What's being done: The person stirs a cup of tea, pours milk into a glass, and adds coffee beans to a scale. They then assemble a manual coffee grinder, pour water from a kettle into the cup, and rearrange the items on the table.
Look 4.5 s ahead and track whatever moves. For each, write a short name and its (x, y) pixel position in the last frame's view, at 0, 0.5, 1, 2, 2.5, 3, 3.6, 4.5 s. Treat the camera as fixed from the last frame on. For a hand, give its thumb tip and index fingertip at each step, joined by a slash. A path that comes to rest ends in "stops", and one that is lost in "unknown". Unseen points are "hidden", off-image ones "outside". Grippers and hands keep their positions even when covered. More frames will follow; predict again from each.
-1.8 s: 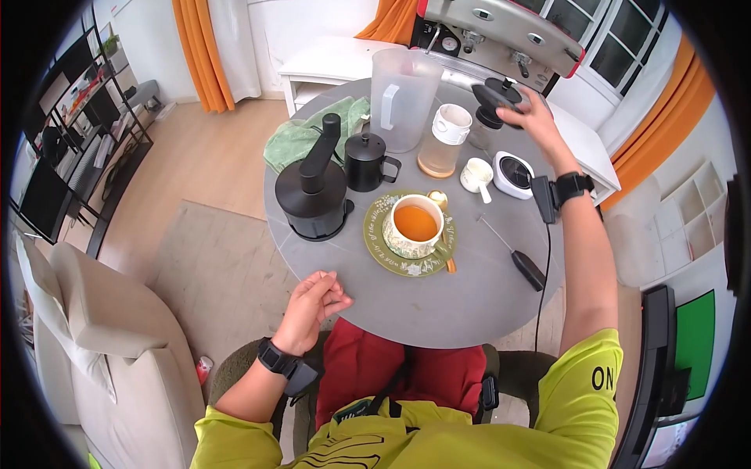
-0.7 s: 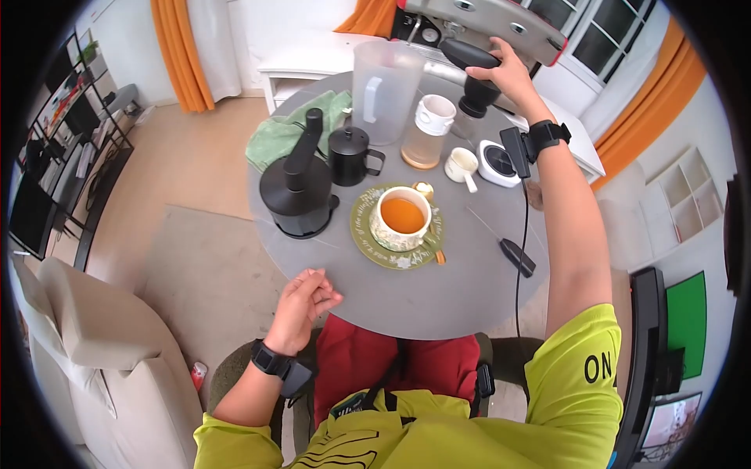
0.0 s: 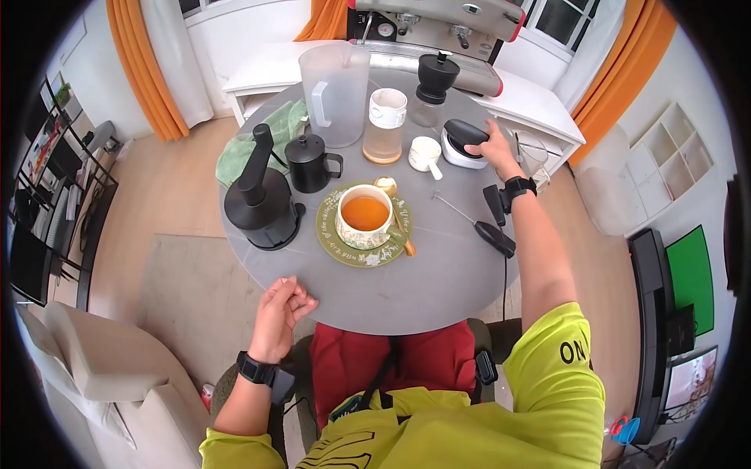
black handheld milk frother: (490, 236) (490, 236) (492, 236) (511, 115) (410, 53) (402, 57) stops
right hand: (466, 149)/(488, 120) (472, 148)/(490, 120) (495, 248)/(503, 228) (513, 126)/(515, 101) (433, 40)/(420, 37) (421, 42)/(409, 40) (413, 54)/(401, 47) (413, 49)/(403, 46)

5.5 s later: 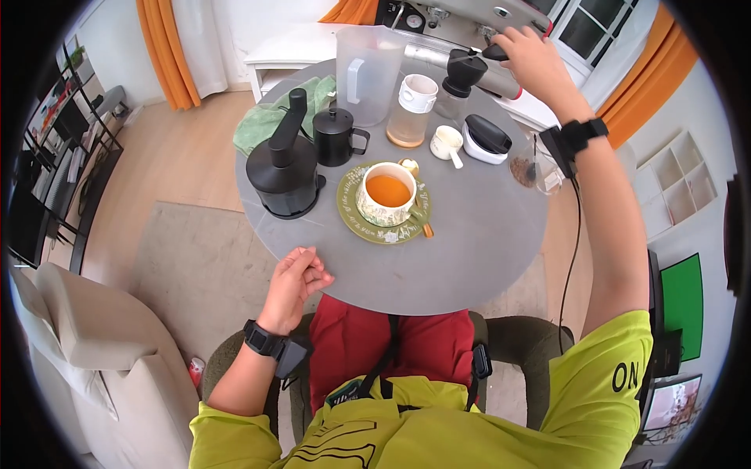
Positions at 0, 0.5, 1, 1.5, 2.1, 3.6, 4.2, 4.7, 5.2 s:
black handheld milk frother: (494, 52) (523, 205) (517, 216) (513, 217) (522, 227) hidden hidden hidden hidden
small white pitcher with straight handle: (447, 142) (447, 142) (447, 142) (447, 142) (447, 142) (438, 64) (432, 67) (460, 79) (460, 142)
left hand: (309, 250)/(314, 258) (313, 249)/(315, 262) (313, 249)/(315, 262) (314, 249)/(316, 263) (313, 250)/(315, 262) (311, 249)/(313, 263) (312, 250)/(314, 263) (320, 252)/(327, 262) (368, 295)/(372, 280)
right hand: (505, 62)/(500, 47) (516, 209)/(525, 197) (511, 224)/(521, 209) (509, 227)/(519, 211) (471, 155)/(449, 170) (451, 86)/(459, 97) (450, 92)/(460, 98) (474, 100)/(468, 115) (468, 155)/(457, 165)

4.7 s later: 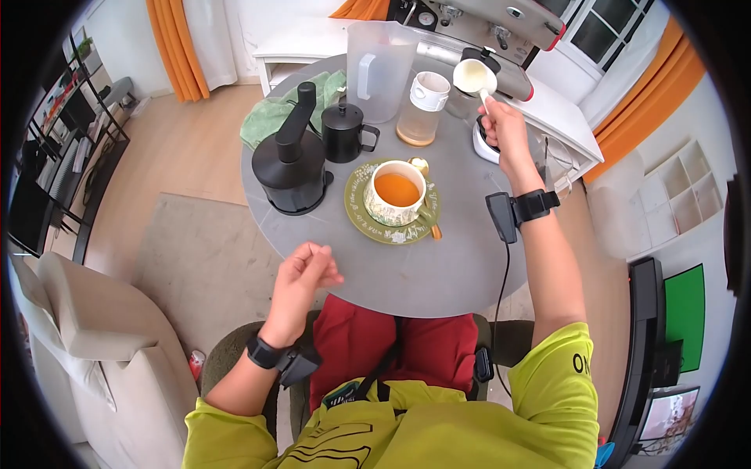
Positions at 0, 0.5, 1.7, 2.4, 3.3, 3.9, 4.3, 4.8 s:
small white pitcher with straight handle: (474, 77) (469, 142) (456, 147) stops
white ceramic cup: (429, 90) (429, 90) (429, 90) (427, 90) (479, 120) (473, 127) (452, 120) (452, 120)
left hand: (326, 251)/(332, 261) (373, 297)/(378, 281) (306, 244)/(314, 256) (306, 245)/(312, 256) (313, 248)/(319, 259) stops
right hand: (487, 100)/(481, 115) (479, 156)/(468, 165) (474, 120)/(487, 122) (417, 96)/(443, 68) (470, 123)/(493, 98) (462, 134)/(488, 109) (435, 114)/(455, 70) (412, 119)/(431, 78)

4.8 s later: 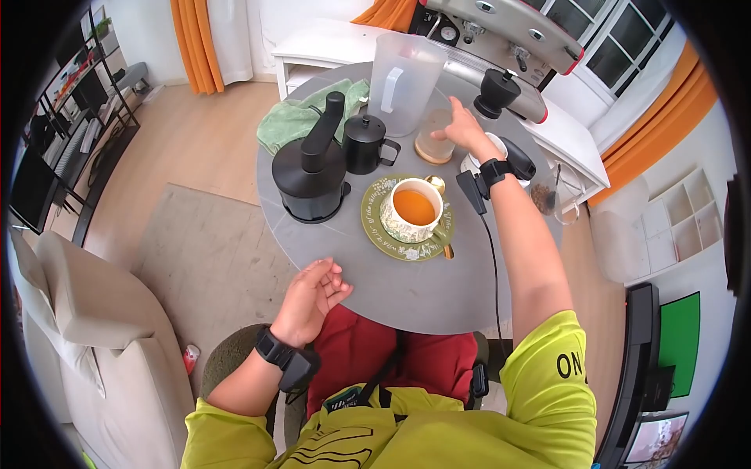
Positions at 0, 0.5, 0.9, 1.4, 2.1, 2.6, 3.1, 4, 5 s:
white ceramic cup: (493, 147) (493, 147) (493, 147) (493, 147) (493, 147) (493, 147) (493, 147) (499, 146) (458, 108)
right hand: (432, 137)/(454, 97) (441, 123)/(466, 83) (441, 119)/(469, 78) (441, 120)/(468, 79) (441, 129)/(464, 88) (437, 133)/(460, 94) (519, 112)/(539, 103) (480, 152)/(505, 125) (445, 112)/(472, 81)

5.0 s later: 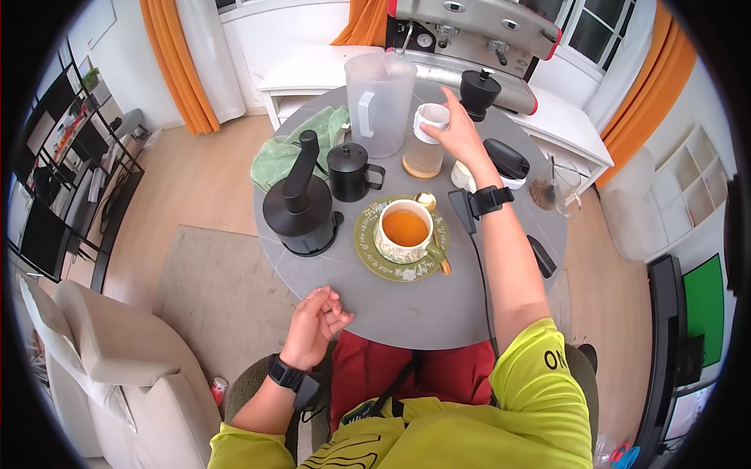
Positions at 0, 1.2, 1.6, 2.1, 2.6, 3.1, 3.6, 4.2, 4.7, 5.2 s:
small white pitcher with straight handle: (461, 175) (469, 173) (477, 155) (471, 98) (463, 91) (461, 91) (463, 92) (473, 169) (465, 169) (464, 172)
right hand: (422, 126)/(446, 89) (473, 185)/(461, 195) (482, 168)/(474, 175) (479, 115)/(478, 127) (468, 114)/(475, 129) (468, 120)/(478, 125) (472, 116)/(474, 126) (481, 178)/(472, 186) (473, 181)/(464, 190) (481, 181)/(477, 195)

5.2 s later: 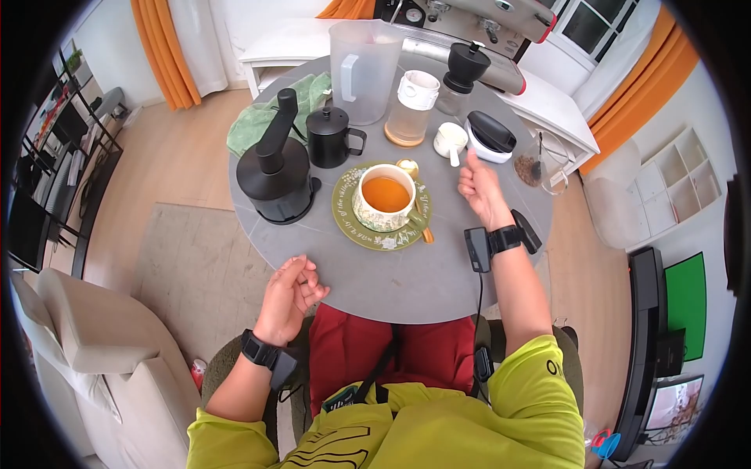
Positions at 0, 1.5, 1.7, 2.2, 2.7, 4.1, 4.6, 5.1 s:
white ceramic cup: (418, 89) (415, 88) (427, 76) (458, 116) (459, 125) (450, 132) stops
clear ribbed glass: (407, 121) (407, 121) (407, 121) (407, 121) (407, 121) (420, 107) (400, 101) (401, 105)
left hand: (300, 257)/(309, 268) (327, 275)/(334, 268) (338, 294)/(336, 273) (340, 303)/(341, 274) (346, 301)/(347, 275) (338, 306)/(340, 282) stops
right hand: (466, 151)/(462, 165) (406, 90)/(427, 61) (420, 77)/(442, 47) (452, 117)/(469, 85) (451, 128)/(467, 96) (417, 108)/(431, 58) (395, 99)/(417, 54) (397, 100)/(418, 53)

